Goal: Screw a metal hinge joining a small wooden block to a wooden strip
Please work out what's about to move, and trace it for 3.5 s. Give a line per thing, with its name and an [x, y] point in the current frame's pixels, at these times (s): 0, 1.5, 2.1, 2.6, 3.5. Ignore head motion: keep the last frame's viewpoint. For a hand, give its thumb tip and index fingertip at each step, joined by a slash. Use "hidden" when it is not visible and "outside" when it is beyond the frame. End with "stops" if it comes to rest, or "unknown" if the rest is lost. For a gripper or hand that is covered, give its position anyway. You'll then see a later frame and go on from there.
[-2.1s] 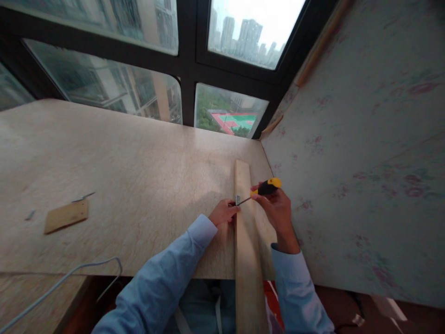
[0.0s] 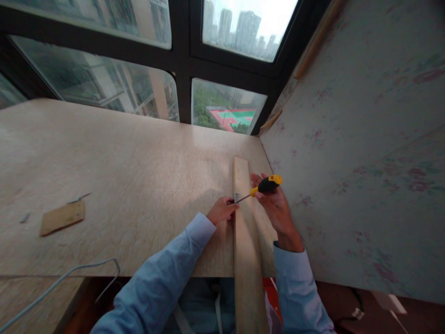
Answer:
yellow and black screwdriver: [263, 187] [268, 185] [276, 194] [275, 202] [274, 201]
right hand: [257, 192]/[261, 175] [257, 187]/[270, 185] [270, 191]/[276, 193] [269, 200]/[274, 200] [269, 200]/[272, 200]

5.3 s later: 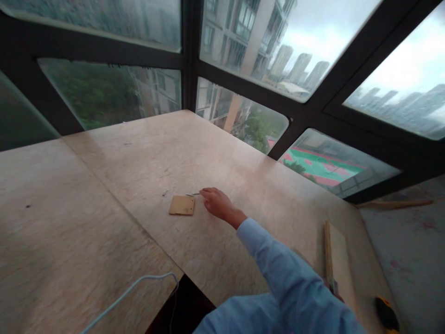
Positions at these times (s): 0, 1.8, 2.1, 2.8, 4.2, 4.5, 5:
metal screw: [196, 194] [205, 194] [222, 206] [333, 251] [349, 275] [342, 279] [338, 282]
right hand: [205, 201]/[198, 196] [210, 199]/[207, 198] [225, 211]/[222, 208] [343, 260]/[336, 244] [373, 288]/[366, 284] [361, 285]/[352, 279] [357, 291]/[344, 284]

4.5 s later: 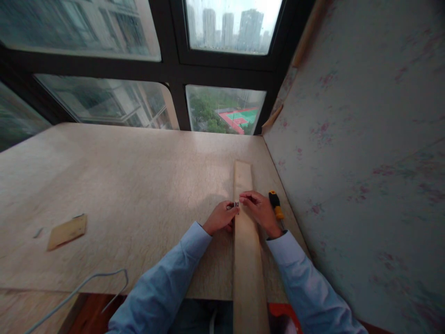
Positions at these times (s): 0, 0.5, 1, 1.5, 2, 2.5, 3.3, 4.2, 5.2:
yellow and black screwdriver: [277, 208] [277, 208] [277, 208] [277, 207] [284, 187] [278, 187] [272, 187] [258, 181] [258, 185]
right hand: [241, 198]/[240, 197] [238, 204]/[233, 204] [240, 202]/[235, 204] [273, 198]/[276, 194] [296, 182]/[285, 177] [272, 189]/[282, 179] [269, 189]/[275, 181] [246, 189]/[257, 165] [252, 197]/[253, 163]

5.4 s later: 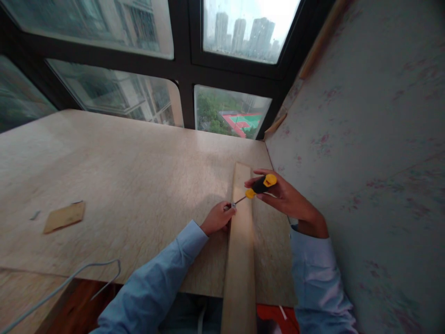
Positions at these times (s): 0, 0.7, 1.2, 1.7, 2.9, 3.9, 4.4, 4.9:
yellow and black screwdriver: [258, 187] [259, 186] [260, 187] [259, 187] [256, 189] [265, 179] [268, 191] [269, 194]
left hand: [235, 210]/[235, 209] [236, 210]/[234, 209] [235, 209]/[234, 208] [235, 210]/[234, 209] [235, 210]/[234, 206] [237, 211]/[235, 207] [239, 221]/[234, 208] [247, 213]/[241, 204]
right hand: [258, 196]/[254, 174] [251, 193]/[258, 176] [251, 194]/[258, 177] [248, 196]/[256, 185] [246, 200]/[244, 177] [250, 187]/[258, 185] [260, 191]/[266, 193] [262, 195]/[267, 199]

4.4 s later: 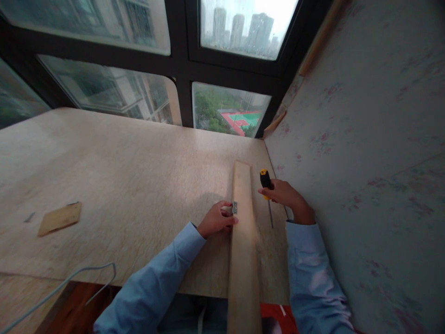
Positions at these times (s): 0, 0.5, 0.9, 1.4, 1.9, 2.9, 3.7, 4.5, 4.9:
yellow and black screwdriver: [267, 190] [268, 193] [267, 197] [267, 199] [271, 200] [269, 192] stops
small flat wooden block: [60, 219] [60, 219] [60, 219] [60, 219] [60, 219] [51, 226] [118, 200] [220, 184] [222, 187]
small metal hinge: [234, 208] [239, 201] [239, 199] stops
left hand: [239, 221]/[233, 207] [246, 213]/[240, 204] [242, 209]/[240, 198] [241, 209]/[239, 197] [211, 207]/[210, 198] [72, 222]/[25, 223] [116, 208]/[129, 198] [223, 190]/[224, 182] [222, 187]/[223, 182]
right hand: [260, 190]/[266, 192] [262, 194]/[267, 198] [261, 200]/[267, 202] [260, 201]/[267, 205] [266, 194]/[271, 194] [239, 216]/[242, 214] [230, 228]/[230, 223] [243, 201]/[239, 193] [236, 205]/[233, 191]

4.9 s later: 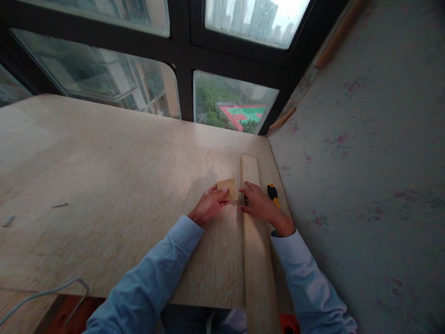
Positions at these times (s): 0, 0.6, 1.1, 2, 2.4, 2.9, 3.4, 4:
small flat wooden block: [227, 190] [227, 194] [226, 194] [230, 198] stops
left hand: [228, 190]/[228, 184] [227, 192]/[225, 188] [227, 194]/[225, 189] [231, 200]/[227, 194] [232, 200]/[229, 193] [232, 199]/[229, 190] [234, 196]/[231, 189] [240, 199]/[231, 186]

